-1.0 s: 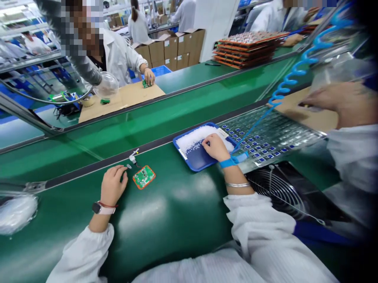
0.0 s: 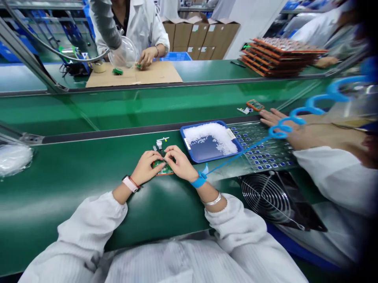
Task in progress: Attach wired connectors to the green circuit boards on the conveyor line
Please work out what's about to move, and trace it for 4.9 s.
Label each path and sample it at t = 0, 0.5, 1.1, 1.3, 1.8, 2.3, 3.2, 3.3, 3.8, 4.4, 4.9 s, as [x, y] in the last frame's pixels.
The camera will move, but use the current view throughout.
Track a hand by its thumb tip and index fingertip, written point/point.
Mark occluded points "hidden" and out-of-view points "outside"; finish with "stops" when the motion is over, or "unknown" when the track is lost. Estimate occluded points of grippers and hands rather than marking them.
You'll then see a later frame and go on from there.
green circuit board in orange housing with wired connector: [164, 168] [164, 168] [167, 165] [167, 165] [166, 165] [165, 165] [164, 165] [166, 167] [154, 100] [63, 115] [63, 115]
green circuit board in orange housing with wired connector: [255, 105] [255, 105] [255, 105] [255, 105] [255, 105] [255, 105] [255, 105] [255, 105] [255, 105] [255, 105] [196, 104]
left hand: [165, 166]/[165, 161] [164, 161]/[165, 163] [165, 161]/[165, 160] [165, 162]/[165, 160] [165, 161]/[165, 160] [165, 160]/[166, 161] [168, 176]/[167, 157] [167, 178]/[167, 158] [151, 116]/[140, 104] [171, 108]/[167, 100] [190, 116]/[189, 101]
right hand: [166, 157]/[166, 161] [167, 161]/[167, 164] [199, 140]/[198, 144] [209, 140]/[208, 144] [205, 140]/[204, 144] [169, 158]/[169, 161] [220, 130]/[194, 124] [271, 111]/[218, 101] outside/[268, 39] [374, 64]/[325, 85] [355, 66]/[293, 104]

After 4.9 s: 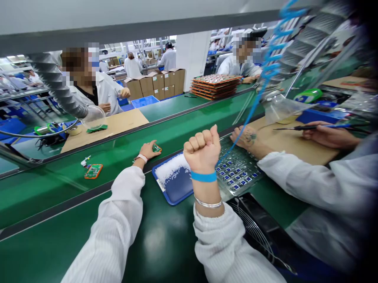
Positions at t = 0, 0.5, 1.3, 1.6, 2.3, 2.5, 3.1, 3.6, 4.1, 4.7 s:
green circuit board in orange housing with wired connector: [156, 148] [137, 208] [124, 224] [122, 226] [117, 231] [118, 231] [121, 226] [123, 221] [116, 227] [125, 222]
left hand: [160, 153]/[156, 141] [138, 197]/[154, 194] [142, 221]/[140, 200] [142, 222]/[141, 204] [140, 206]/[142, 205] [140, 206]/[142, 208] [139, 207]/[139, 205] [140, 207]/[141, 206] [139, 204]/[141, 205] [139, 205]/[141, 207]
right hand: [223, 119]/[208, 145] [206, 123]/[200, 139] [181, 170]/[182, 175] unknown

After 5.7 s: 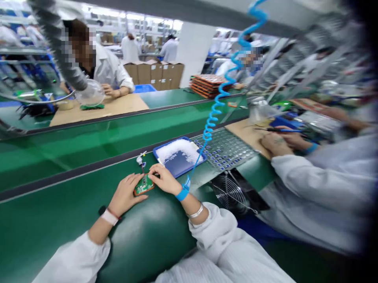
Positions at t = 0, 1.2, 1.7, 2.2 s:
green circuit board in orange housing with wired connector: [144, 186] [100, 154] stops
left hand: [148, 194]/[145, 174] [157, 158]/[157, 148] [296, 210]/[268, 193] [296, 210]/[266, 197]
right hand: [151, 176]/[151, 177] [254, 154]/[243, 156] unknown

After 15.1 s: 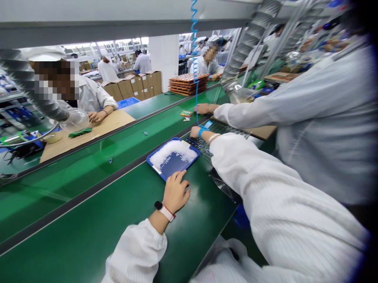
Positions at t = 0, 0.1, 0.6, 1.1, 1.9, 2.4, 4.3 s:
small blue square component: [110, 160] [110, 160] [110, 160] [110, 160] [74, 180] hidden hidden
small blue square component: [145, 133] [145, 133] [145, 133] [145, 133] [145, 133] [95, 150] hidden
left hand: [188, 189]/[189, 186] [188, 188]/[190, 185] [189, 189]/[191, 186] [179, 178]/[180, 174] [80, 179]/[76, 179] [104, 155]/[103, 155] [149, 128]/[148, 129]

